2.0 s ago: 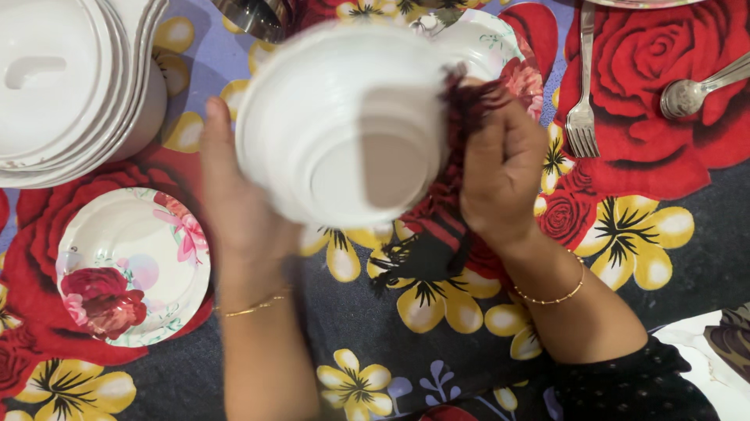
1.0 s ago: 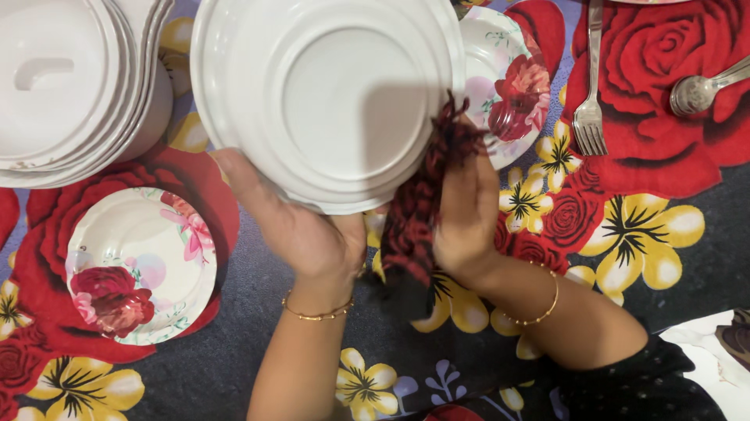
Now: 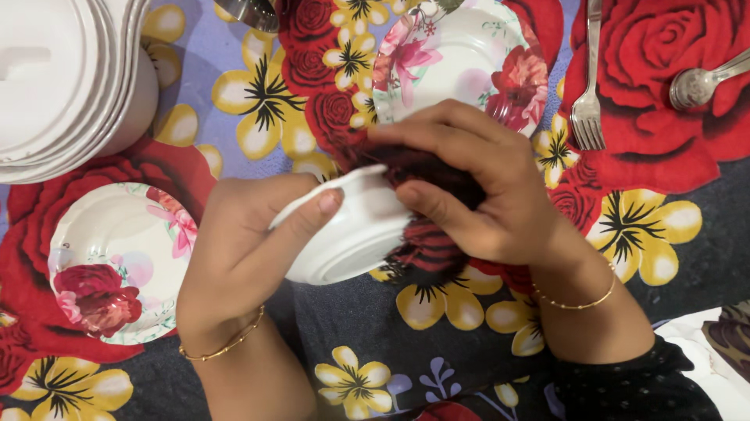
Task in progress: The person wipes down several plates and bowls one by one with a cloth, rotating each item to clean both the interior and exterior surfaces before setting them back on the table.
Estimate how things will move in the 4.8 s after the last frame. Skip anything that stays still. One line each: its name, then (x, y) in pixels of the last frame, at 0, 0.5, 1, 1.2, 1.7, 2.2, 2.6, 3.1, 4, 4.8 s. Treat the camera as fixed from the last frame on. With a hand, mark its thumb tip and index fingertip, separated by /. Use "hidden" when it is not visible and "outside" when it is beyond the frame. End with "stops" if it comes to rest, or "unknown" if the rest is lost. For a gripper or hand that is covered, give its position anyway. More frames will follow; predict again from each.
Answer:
white bowl: (346, 228) (348, 176) (349, 100) (344, 98) (319, 223) (335, 149) (336, 96) (319, 209) (341, 94) (330, 117)
red and black striped cloth: (428, 210) (446, 198) (459, 180) (450, 180) (420, 241) (436, 201) (415, 202) (407, 245) (401, 217) (427, 204)
left hand: (328, 192)/(321, 229) (262, 149)/(288, 183) (217, 138)/(265, 93) (212, 157)/(252, 97) (265, 157)/(287, 175) (229, 104)/(277, 136) (213, 142)/(253, 98) (264, 126)/(278, 139) (231, 149)/(283, 107) (200, 90)/(265, 76)
right hand: (401, 195)/(385, 134) (438, 122)/(429, 95) (493, 86)/(471, 88) (480, 91)/(457, 96) (386, 194)/(372, 171) (440, 115)/(424, 114) (457, 118)/(435, 126) (381, 184)/(371, 174) (453, 153)/(440, 125) (444, 113)/(417, 115)

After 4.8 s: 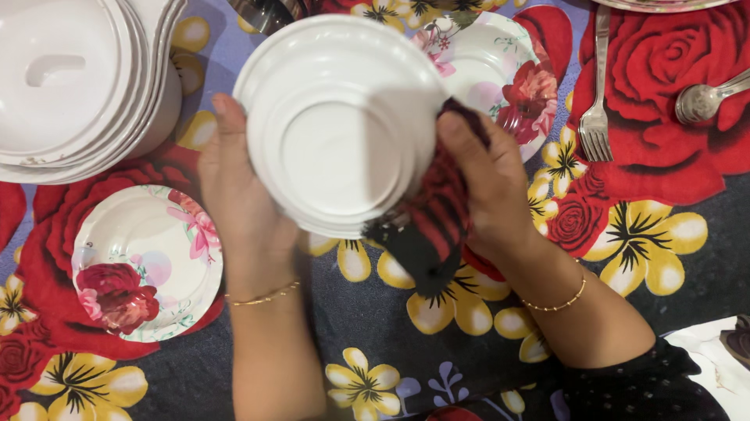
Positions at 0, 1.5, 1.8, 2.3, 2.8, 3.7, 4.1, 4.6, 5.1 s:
white bowl: (340, 124) (357, 164) (352, 203) (347, 206) (344, 147) (350, 236) (365, 231) (346, 237) (350, 228)
red and black striped cloth: (434, 210) (359, 184) (336, 216) (365, 198) (328, 198) (330, 268) (309, 289) (376, 271) (319, 273)
left hand: (216, 96)/(278, 83) (270, 109)/(313, 110) (288, 133)/(322, 155) (300, 140)/(335, 154) (230, 116)/(282, 110) (262, 256)/(300, 228) (288, 246)/(315, 234) (273, 251)/(307, 226) (267, 245)/(303, 224)
right hand: (452, 121)/(425, 123) (368, 233)/(342, 180) (338, 277)/(319, 218) (354, 220)/(353, 156) (322, 244)/(296, 210) (313, 300)/(298, 266) (296, 302)/(291, 273) (364, 258)/(370, 231) (316, 287)/(310, 256)

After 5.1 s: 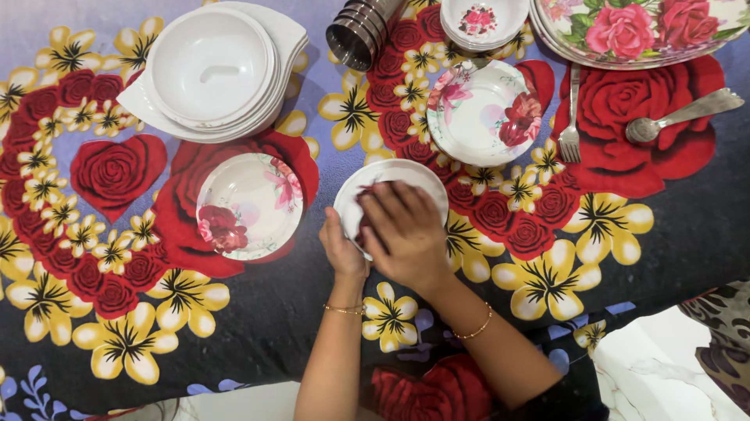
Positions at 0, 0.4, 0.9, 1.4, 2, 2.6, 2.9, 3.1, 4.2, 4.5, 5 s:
white bowl: (390, 208) (382, 210) (380, 203) (379, 200) (379, 198) (380, 197) (382, 227) (405, 245) (407, 255) stops
red and black striped cloth: (377, 213) (371, 210) (414, 208) (415, 207) (398, 207) (385, 190) (409, 234) (389, 231) (412, 254) (376, 242) (403, 246)
left hand: (324, 212)/(353, 202) (325, 216)/(349, 203) (325, 208)/(348, 194) (326, 204)/(351, 192) (326, 207)/(350, 194) (331, 201)/(353, 187) (327, 215)/(353, 204) (364, 213)/(376, 214) (361, 246)/(369, 229) (362, 249)/(363, 230) (360, 249)/(368, 232)
right hand: (372, 227)/(375, 196) (354, 217)/(350, 198) (411, 194)/(412, 175) (414, 195)/(415, 175) (399, 207)/(406, 180) (369, 186)/(372, 169) (405, 231)/(423, 197) (385, 237)/(400, 216) (402, 281)/(417, 250) (379, 258)/(379, 228) (396, 271)/(410, 238)

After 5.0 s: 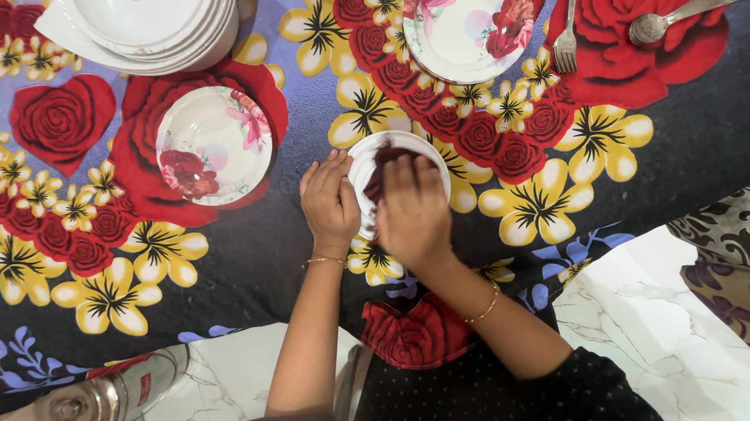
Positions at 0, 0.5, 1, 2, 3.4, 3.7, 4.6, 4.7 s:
white bowl: (395, 186) (398, 191) (398, 185) (401, 189) (401, 183) (405, 182) (368, 132) (369, 127)
red and black striped cloth: (390, 171) (372, 171) (409, 168) (364, 188) (385, 155) (386, 151) (342, 113) (340, 114)
left hand: (343, 178)/(350, 158) (344, 180)/(347, 165) (345, 177)/(352, 157) (346, 185)/(346, 166) (343, 178)/(355, 153) (367, 162)/(358, 137) (311, 94)/(313, 80) (311, 97)/(311, 82)
right hand: (384, 200)/(397, 161) (360, 162)/(365, 140) (406, 163)/(426, 140) (363, 205)/(344, 178) (380, 171)/(394, 126) (383, 171)/(395, 125) (331, 124)/(321, 84) (329, 120)/(322, 86)

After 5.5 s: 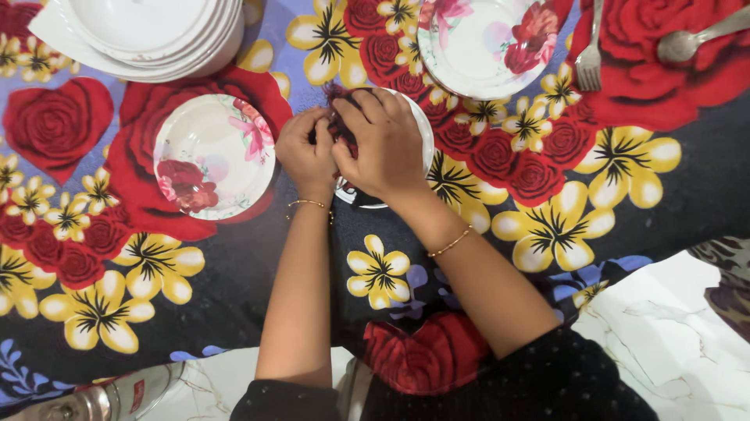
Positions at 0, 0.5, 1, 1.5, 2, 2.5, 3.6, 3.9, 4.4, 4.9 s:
red and black striped cloth: (347, 126) (377, 115) (357, 128) (360, 126) (360, 125) (348, 139) (372, 211) (404, 182) (355, 136) (356, 130)
left hand: (322, 119)/(321, 111) (321, 123)/(326, 115) (321, 122)/(325, 113) (321, 120)/(323, 112) (322, 119)/(324, 112) (307, 116)/(315, 107) (306, 116)/(318, 114) (312, 118)/(321, 114) (312, 122)/(323, 114) (319, 136)/(321, 128)
right hand: (336, 146)/(336, 105) (348, 153)/(366, 103) (345, 160)/(347, 120) (346, 159)/(348, 121) (346, 159)/(348, 119) (329, 139)/(326, 112) (356, 238)/(370, 202) (389, 189)/(386, 160) (344, 129)/(345, 95) (346, 127)/(352, 92)

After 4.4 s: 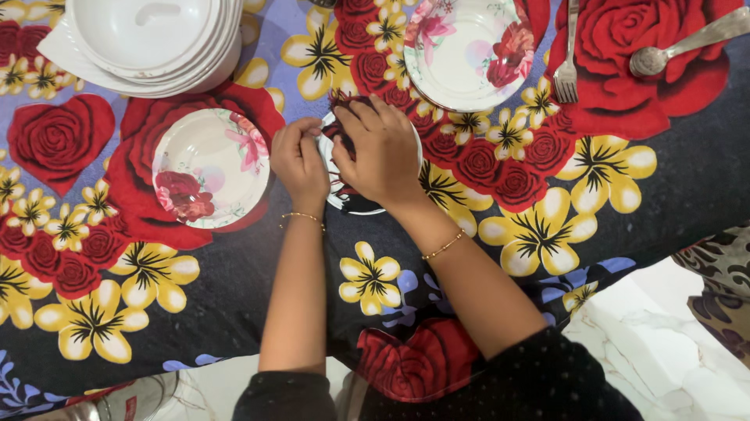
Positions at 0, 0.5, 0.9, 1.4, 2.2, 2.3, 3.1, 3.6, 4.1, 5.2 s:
white bowl: (367, 158) (365, 157) (362, 154) (356, 149) (351, 186) (345, 154) outside outside outside outside
red and black striped cloth: (348, 146) (349, 141) (350, 135) (340, 117) (336, 148) (293, 112) outside hidden outside hidden
left hand: (307, 133)/(318, 125) (314, 147)/(316, 139) (312, 141)/(315, 135) (302, 136)/(297, 113) (321, 165)/(339, 173) (303, 159)/(320, 153) outside/(204, 59) outside (105, 46)/outside (166, 3)/(269, 22)
right hand: (337, 140)/(339, 108) (340, 137)/(346, 105) (338, 133)/(343, 99) (322, 133)/(327, 90) (328, 138)/(322, 107) (303, 147)/(286, 107) unknown

